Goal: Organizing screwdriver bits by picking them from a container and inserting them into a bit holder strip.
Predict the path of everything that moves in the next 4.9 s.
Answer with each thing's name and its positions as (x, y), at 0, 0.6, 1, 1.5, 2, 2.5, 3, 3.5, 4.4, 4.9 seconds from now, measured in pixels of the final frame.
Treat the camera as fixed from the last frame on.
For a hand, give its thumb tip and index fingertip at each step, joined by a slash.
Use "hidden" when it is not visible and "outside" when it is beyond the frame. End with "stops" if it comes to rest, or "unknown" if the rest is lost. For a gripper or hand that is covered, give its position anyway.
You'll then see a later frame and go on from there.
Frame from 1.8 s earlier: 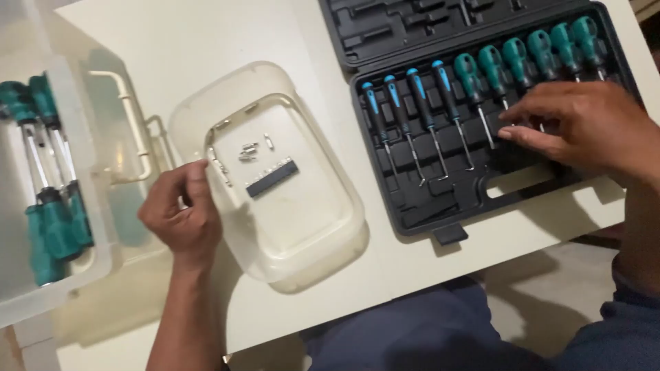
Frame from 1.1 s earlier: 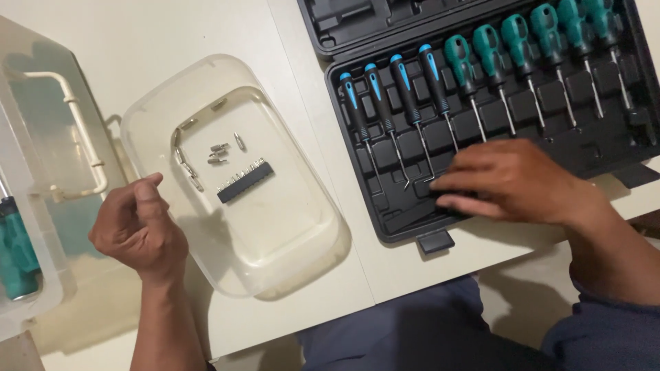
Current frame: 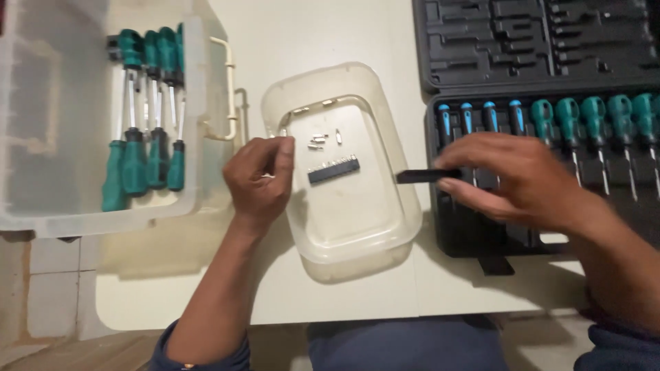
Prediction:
black bit holder strip: (428, 176) (345, 168) (352, 159) (347, 160) (317, 140) (296, 129) (288, 127) (281, 123) stops
left hand: (288, 142)/(290, 152) (329, 175)/(327, 154) (330, 172)/(330, 155) (333, 174)/(329, 148) (312, 155)/(306, 139) (298, 145)/(286, 126) (292, 141)/(280, 124) (282, 139)/(272, 121) stops
right hand: (448, 191)/(440, 168) (372, 166)/(369, 159) (378, 161)/(375, 148) (373, 161)/(367, 143) (383, 138)/(383, 116) (352, 144)/(361, 139) (350, 140)/(357, 149) (350, 133)/(348, 137) (292, 130)/(306, 140) (280, 147)/(296, 160)

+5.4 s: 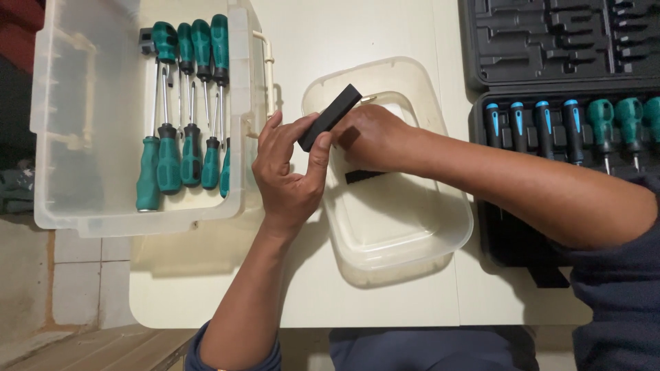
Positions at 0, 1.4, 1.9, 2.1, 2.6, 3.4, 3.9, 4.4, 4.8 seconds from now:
black bit holder strip: (330, 117) (345, 123) (352, 128) (354, 131) (365, 146) (371, 150) (379, 160) stops
silver screwdriver bit: hidden (412, 164) (422, 174) (420, 174) (420, 152) (405, 142) (416, 163) (417, 160) (414, 146)
left hand: (330, 136)/(316, 118) (346, 141)/(330, 122) (350, 144)/(339, 127) (352, 147)/(342, 129) (361, 157)/(355, 145) (369, 163)/(362, 148) (376, 171)/(373, 151) stops
right hand: (345, 144)/(347, 152) (420, 171)/(401, 153) (429, 173)/(415, 158) (429, 172)/(418, 159) (430, 154)/(424, 143) (412, 155)/(407, 155) (417, 170)/(404, 142) (419, 166)/(407, 146) (417, 163)/(410, 157)

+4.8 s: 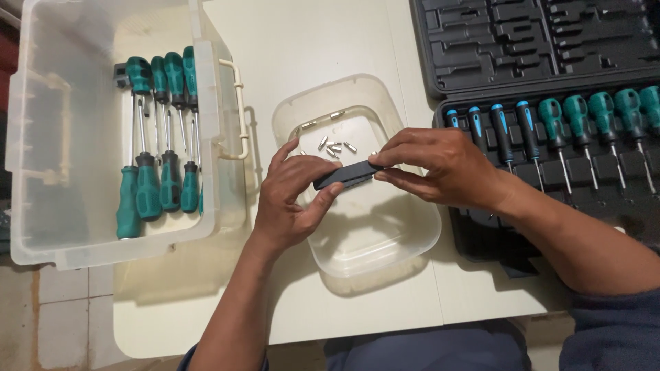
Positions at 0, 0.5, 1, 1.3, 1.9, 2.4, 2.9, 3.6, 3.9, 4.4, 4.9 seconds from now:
black bit holder strip: (348, 174) (348, 173) (301, 142) (279, 135) (284, 136) (284, 136) (300, 142) (334, 160) (346, 167) (349, 176) (351, 178)
silver screwdriver bit: (374, 156) (373, 154) (315, 111) (286, 102) (292, 104) (293, 104) (314, 113) (350, 136) (364, 145) (372, 152) (376, 155)
silver screwdriver bit: hidden hidden hidden hidden hidden hidden (335, 138) (359, 155) (369, 167) (375, 174) (371, 157)
left hand: (343, 185)/(340, 167) (342, 184)/(340, 165) (299, 159)/(287, 141) (280, 154)/(265, 137) (282, 152)/(268, 135) (284, 153)/(270, 136) (296, 154)/(289, 141) (332, 173)/(323, 156) (341, 180)/(338, 162) (346, 187)/(344, 169) (347, 190)/(347, 171)
right hand: (379, 171)/(372, 167) (381, 170)/(370, 163) (378, 153)/(376, 143) (367, 169)/(370, 164) (329, 134)/(339, 141) (325, 146)/(332, 145) (345, 148)/(346, 149) (365, 165)/(365, 163) (378, 172)/(372, 170) (379, 175)/(364, 158) (379, 174)/(369, 166)

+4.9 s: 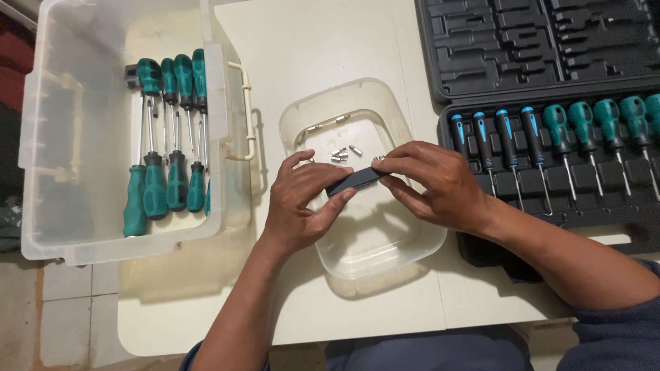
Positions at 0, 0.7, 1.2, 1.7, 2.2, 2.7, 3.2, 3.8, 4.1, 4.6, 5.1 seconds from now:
black bit holder strip: (357, 180) (337, 158) (317, 146) (317, 146) (316, 146) (318, 147) (314, 146) (298, 140) stops
silver screwdriver bit: (382, 158) (358, 134) (330, 118) (330, 119) (331, 119) (331, 120) (328, 119) (308, 111) stops
silver screwdriver bit: (376, 160) (352, 137) (325, 122) (325, 123) (325, 123) (327, 124) (324, 123) (304, 116) stops
left hand: (353, 192)/(352, 173) (332, 175)/(324, 156) (314, 162)/(302, 144) (312, 161)/(303, 144) (312, 162)/(303, 143) (314, 162)/(303, 145) (311, 161)/(300, 144) (294, 157)/(281, 139) stops
right hand: (385, 177)/(375, 168) (397, 172)/(390, 150) (384, 142)/(385, 146) (374, 153)/(376, 160) (368, 145)/(368, 153) (371, 145)/(377, 153) (369, 146)/(376, 152) (361, 137)/(366, 147) (317, 148)/(328, 156) (311, 137)/(313, 144) (318, 151)/(333, 155)

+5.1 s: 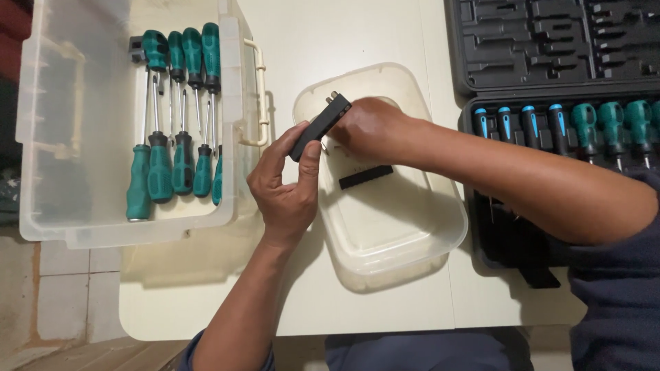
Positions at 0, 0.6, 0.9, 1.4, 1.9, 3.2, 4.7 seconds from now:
black bit holder strip: (321, 127) (321, 127) (321, 128) (323, 127) (323, 128) (320, 126) (338, 135)
silver screwdriver bit: (334, 95) (335, 97) (335, 96) (336, 96) (337, 97) (333, 94) (356, 108)
silver screwdriver bit: (329, 100) (330, 102) (330, 101) (331, 101) (332, 102) (329, 99) (352, 111)
silver screwdriver bit: hidden hidden hidden hidden hidden (355, 151) (369, 138)
left hand: (316, 144)/(304, 126) (317, 144)/(304, 126) (317, 145)/(304, 126) (317, 144)/(305, 125) (318, 143)/(306, 126) (312, 141)/(302, 123) (335, 149)/(324, 132)
right hand: (335, 139)/(350, 145) (366, 108)/(371, 116) (375, 113)/(379, 119) (386, 128)/(394, 138) (360, 139)/(366, 143) (365, 152)/(347, 154) (377, 146)/(374, 140)

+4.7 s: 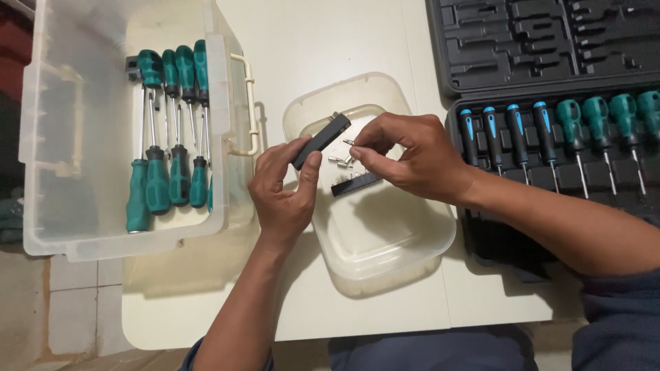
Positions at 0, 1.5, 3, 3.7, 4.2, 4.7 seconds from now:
black bit holder strip: (321, 141) (340, 155) (343, 164) (320, 144) (317, 141) (313, 140)
silver screwdriver bit: (350, 142) (360, 158) (360, 145) (327, 123) (323, 121) (319, 119)
left hand: (318, 155)/(306, 138) (335, 168)/(329, 148) (340, 176)/(336, 156) (316, 161)/(305, 141) (314, 159)/(302, 139) (312, 156)/(298, 136)
right hand: (358, 150)/(354, 144) (365, 163)/(355, 136) (369, 160)/(366, 154) (377, 122)/(385, 123) (377, 143)/(375, 148) (364, 138)/(364, 144)

